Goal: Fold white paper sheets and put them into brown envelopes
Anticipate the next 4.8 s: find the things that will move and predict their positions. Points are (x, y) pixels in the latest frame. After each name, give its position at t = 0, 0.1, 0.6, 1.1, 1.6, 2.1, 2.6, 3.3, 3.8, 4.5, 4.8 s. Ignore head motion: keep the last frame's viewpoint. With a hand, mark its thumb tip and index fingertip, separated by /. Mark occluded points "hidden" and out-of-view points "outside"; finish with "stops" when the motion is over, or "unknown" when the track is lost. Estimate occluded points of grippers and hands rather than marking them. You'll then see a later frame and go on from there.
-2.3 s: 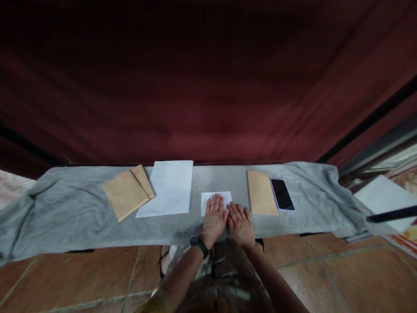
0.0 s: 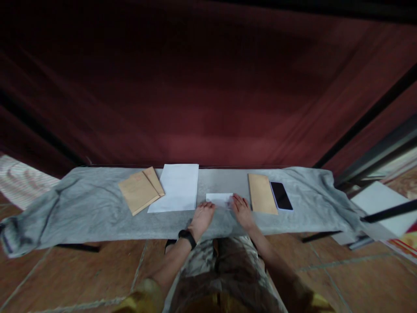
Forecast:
folded white paper sheet: (220, 201) (220, 201) (221, 210) (221, 206) (220, 207) (221, 206) (222, 206) (221, 207) (221, 206) (222, 206) (223, 185)
left hand: (211, 210)/(216, 209) (211, 206)/(214, 206) (209, 199)/(213, 197) (224, 216)/(222, 205) (218, 215)/(215, 202) (226, 214)/(224, 201) (224, 215)/(224, 202) (220, 214)/(214, 200) (221, 211)/(218, 200) (215, 198)/(218, 197) (216, 197)/(219, 196)
right hand: (235, 204)/(232, 197) (239, 203)/(234, 198) (233, 210)/(230, 212) (233, 208)/(232, 206) (227, 213)/(228, 201) (231, 211)/(229, 204) (225, 209)/(224, 201) (231, 215)/(232, 202) (231, 214)/(232, 202) (233, 212)/(234, 200) (242, 210)/(244, 199)

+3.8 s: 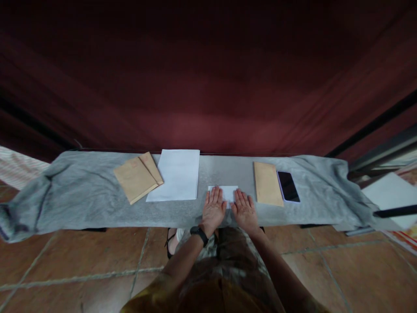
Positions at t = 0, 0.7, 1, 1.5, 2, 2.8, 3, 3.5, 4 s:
folded white paper sheet: (223, 197) (224, 197) (227, 176) (220, 194) stops
left hand: (223, 202)/(220, 190) (217, 188)/(220, 187) (218, 188)/(221, 188) (216, 205)/(220, 196) (220, 201)/(216, 189) (222, 202)/(215, 188) (217, 201)/(216, 188) (222, 202)/(215, 188) (219, 198)/(213, 186)
right hand: (233, 205)/(235, 192) (236, 204)/(237, 191) (246, 202)/(248, 190) (230, 200)/(227, 190) (228, 196)/(231, 185) (227, 197)/(228, 186) (220, 201)/(219, 190) (225, 201)/(226, 188) (231, 201)/(233, 188)

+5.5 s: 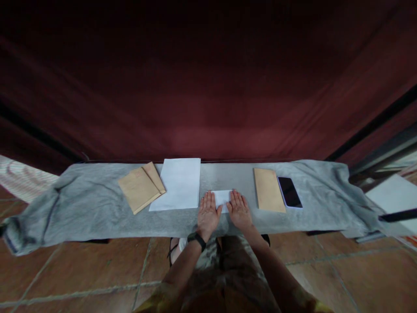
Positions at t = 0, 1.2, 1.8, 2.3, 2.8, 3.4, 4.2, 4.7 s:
brown envelope: (138, 190) (133, 192) (172, 211) (189, 215) (206, 211) (215, 221) stops
left hand: (219, 206)/(213, 195) (140, 204)/(128, 207) (193, 224)/(188, 224) (208, 230)/(208, 234) (214, 236)/(213, 239) (219, 239)/(225, 207) (224, 238)/(227, 211) (222, 235)/(226, 209)
right hand: (229, 205)/(231, 193) (230, 207)/(232, 194) (227, 209)/(227, 198) (218, 219)/(214, 217) (224, 217)/(222, 214) (234, 224)/(230, 221) (246, 225)/(243, 224) (244, 222)/(240, 215)

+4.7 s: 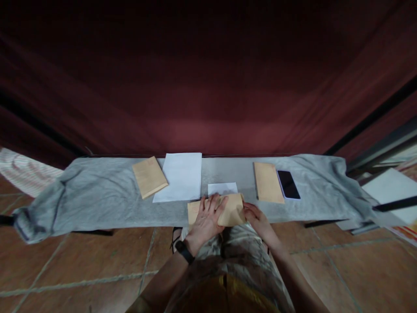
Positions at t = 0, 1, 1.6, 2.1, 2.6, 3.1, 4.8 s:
brown envelope: (216, 211) (225, 219) (223, 215) (210, 207) (194, 202) (190, 203) (195, 205)
left hand: (223, 224)/(227, 199) (218, 233)/(227, 204) (213, 230)/(224, 206) (202, 220)/(209, 198) (197, 212)/(200, 192) (194, 213)/(193, 191) (198, 218)/(205, 195)
right hand: (244, 211)/(241, 205) (243, 213)/(234, 214) (240, 204)/(232, 210) (226, 194)/(218, 199) (231, 188)/(221, 193) (233, 196)/(237, 192) unknown

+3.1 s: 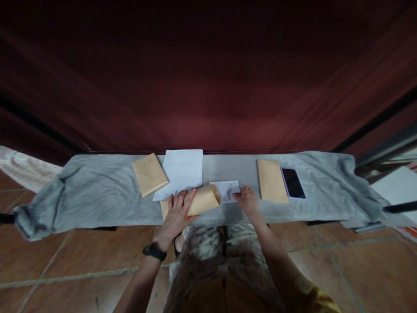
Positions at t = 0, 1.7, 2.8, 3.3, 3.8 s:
folded white paper sheet: (226, 191) hidden (236, 200) (233, 199) (231, 191)
brown envelope: (190, 203) (195, 205) (194, 203) (199, 202) (208, 201)
left hand: (194, 213)/(193, 191) (199, 218)/(206, 195) (199, 218)/(200, 190) (203, 217)/(204, 189) (210, 216)/(212, 188)

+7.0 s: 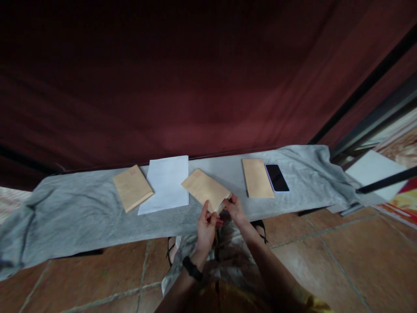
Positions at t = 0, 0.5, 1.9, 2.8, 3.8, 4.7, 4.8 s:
brown envelope: (205, 190) (208, 198) (209, 198) (210, 197) (220, 188) stops
left hand: (216, 211)/(207, 202) (214, 199)/(213, 187) (208, 204)/(200, 192) (212, 202)/(210, 190) (221, 216)/(224, 205) (217, 212)/(218, 213) (217, 211)/(219, 213)
right hand: (222, 200)/(222, 197) (229, 197)/(226, 195) (220, 206)/(221, 193) (228, 187)/(225, 184) (231, 200)/(232, 201) (218, 181)/(219, 172) (218, 183)/(219, 173)

